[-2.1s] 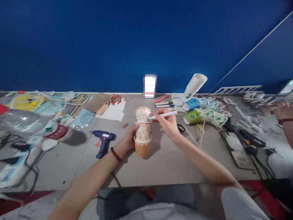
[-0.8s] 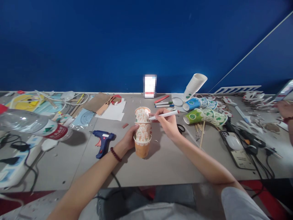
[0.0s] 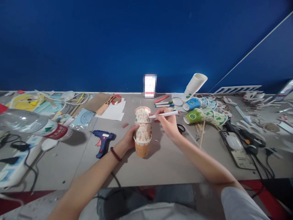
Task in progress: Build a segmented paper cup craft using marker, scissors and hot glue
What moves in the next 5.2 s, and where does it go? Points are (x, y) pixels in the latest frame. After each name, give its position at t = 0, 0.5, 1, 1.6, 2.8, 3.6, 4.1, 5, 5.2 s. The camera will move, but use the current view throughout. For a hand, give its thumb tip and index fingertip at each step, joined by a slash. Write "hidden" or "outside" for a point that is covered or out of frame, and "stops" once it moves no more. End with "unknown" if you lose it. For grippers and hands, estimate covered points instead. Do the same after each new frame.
white marker with red tip: (165, 114) (164, 115) (163, 114) (163, 114) (159, 118) stops
left hand: (139, 125)/(148, 125) (138, 125)/(148, 125) (134, 119)/(149, 124) stops
right hand: (155, 114)/(157, 116) (155, 114)/(157, 117) (155, 113)/(156, 116) (155, 113)/(156, 115) (151, 119)/(151, 119) stops

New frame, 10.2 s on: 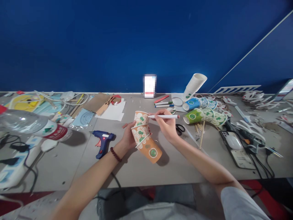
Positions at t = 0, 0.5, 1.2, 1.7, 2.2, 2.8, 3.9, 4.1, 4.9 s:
right hand: (155, 116)/(156, 116) (155, 117)/(156, 118) (151, 120)/(151, 120) (152, 121)/(152, 121) (153, 122)/(153, 123) (152, 119)/(153, 120) (154, 119)/(154, 119) stops

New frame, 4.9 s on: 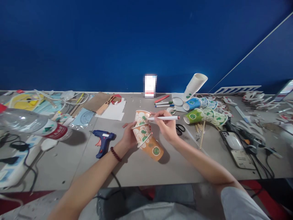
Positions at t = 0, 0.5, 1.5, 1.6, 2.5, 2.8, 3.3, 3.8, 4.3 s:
left hand: (137, 122)/(146, 121) (141, 125)/(148, 126) stops

